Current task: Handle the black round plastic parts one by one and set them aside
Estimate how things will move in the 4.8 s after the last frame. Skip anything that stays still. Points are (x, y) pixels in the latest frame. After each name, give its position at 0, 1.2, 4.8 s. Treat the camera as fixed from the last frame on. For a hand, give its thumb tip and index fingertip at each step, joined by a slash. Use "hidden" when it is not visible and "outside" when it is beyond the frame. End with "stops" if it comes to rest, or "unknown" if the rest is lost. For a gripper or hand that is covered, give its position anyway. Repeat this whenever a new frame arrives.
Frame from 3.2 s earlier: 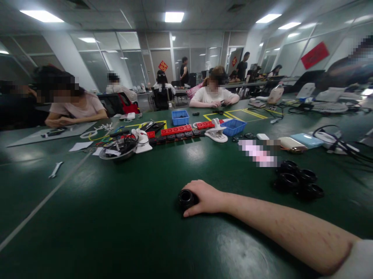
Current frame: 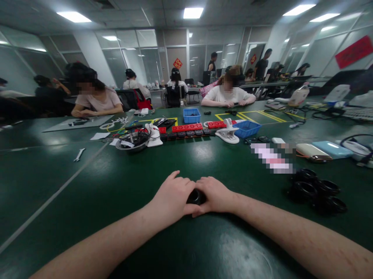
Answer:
black round plastic part: (196, 197) (200, 204) (203, 193)
left hand: (202, 209)/(196, 191) (203, 218)/(205, 198) unknown
right hand: (193, 218)/(193, 195) (201, 223)/(188, 202) (194, 209)/(197, 191)

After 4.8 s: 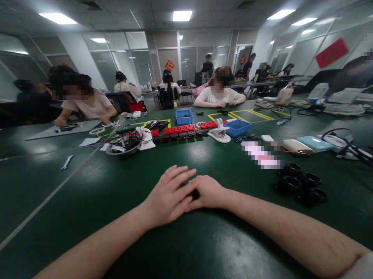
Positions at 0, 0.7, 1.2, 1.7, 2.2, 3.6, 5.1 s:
black round plastic part: (195, 195) (190, 197) (190, 195) (188, 190) (188, 194) (185, 191) (186, 190)
right hand: (185, 211)/(189, 192) (190, 212)/(186, 195) (192, 211)/(183, 194) (185, 203)/(189, 192) (195, 206)/(184, 193) (182, 204)/(189, 191) (190, 203)/(178, 185)

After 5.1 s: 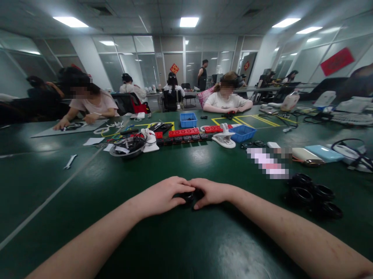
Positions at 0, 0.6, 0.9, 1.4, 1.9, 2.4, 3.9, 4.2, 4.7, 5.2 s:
left hand: (185, 203)/(199, 191) (192, 205)/(188, 194) (193, 214)/(196, 188) (193, 206)/(190, 195) (190, 210)/(203, 197) (197, 204)/(188, 197) (191, 216)/(188, 198) (195, 218)/(190, 193) (191, 213)/(194, 196) (190, 212)/(201, 194)
right hand: (196, 211)/(183, 191) (186, 211)/(189, 195) (191, 216)/(184, 193) (188, 214)/(191, 197) (193, 217)/(185, 200) (187, 215)/(191, 198) (184, 221)/(187, 200) (189, 225)/(185, 198) (189, 217)/(188, 199) unknown

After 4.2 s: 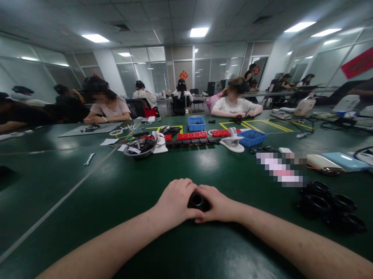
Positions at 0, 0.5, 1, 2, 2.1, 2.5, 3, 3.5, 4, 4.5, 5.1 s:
black round plastic part: (198, 201) (198, 200) (200, 200) (199, 199) (199, 200) (199, 196) (205, 206) (199, 201) (202, 204) (198, 199) (200, 202)
left hand: (203, 216)/(198, 192) (198, 211)/(202, 195) (198, 210)/(209, 194) (193, 201)/(205, 194) (194, 202)/(203, 194) (204, 201)/(193, 194) (195, 208)/(213, 203) (203, 206)/(196, 196) (196, 206)/(209, 199) (206, 203)/(193, 196) (196, 206)/(206, 198)

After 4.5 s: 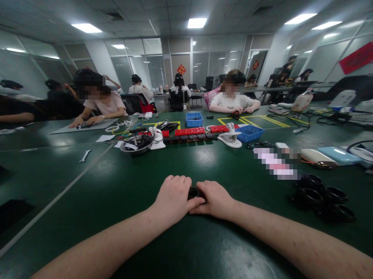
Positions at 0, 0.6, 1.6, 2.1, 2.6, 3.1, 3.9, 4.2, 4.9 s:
left hand: (203, 198)/(191, 191) (193, 200)/(204, 193) (198, 202)/(199, 194) (201, 203)/(202, 187) (196, 205)/(201, 195) (200, 202)/(197, 186) (201, 203)/(194, 192) (193, 199)/(204, 192) (202, 197)/(194, 190)
right hand: (191, 213)/(198, 196) (196, 210)/(193, 197) (195, 214)/(195, 197) (195, 219)/(190, 193) (195, 214)/(192, 197) (194, 216)/(190, 195) (191, 212)/(194, 196) (196, 212)/(189, 194) (192, 213)/(193, 196)

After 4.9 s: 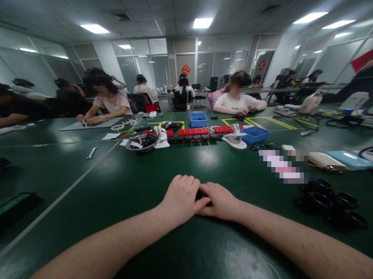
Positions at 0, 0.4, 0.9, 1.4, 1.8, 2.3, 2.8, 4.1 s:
black round plastic part: (201, 195) (200, 197) (202, 199) (207, 201) hidden hidden hidden (200, 198)
left hand: (208, 197)/(199, 190) (199, 180)/(188, 189) (199, 188)/(189, 193) (226, 216)/(223, 170) (219, 194)/(224, 179) (219, 203)/(236, 191) (220, 190)/(226, 181) (180, 156)/(190, 174)

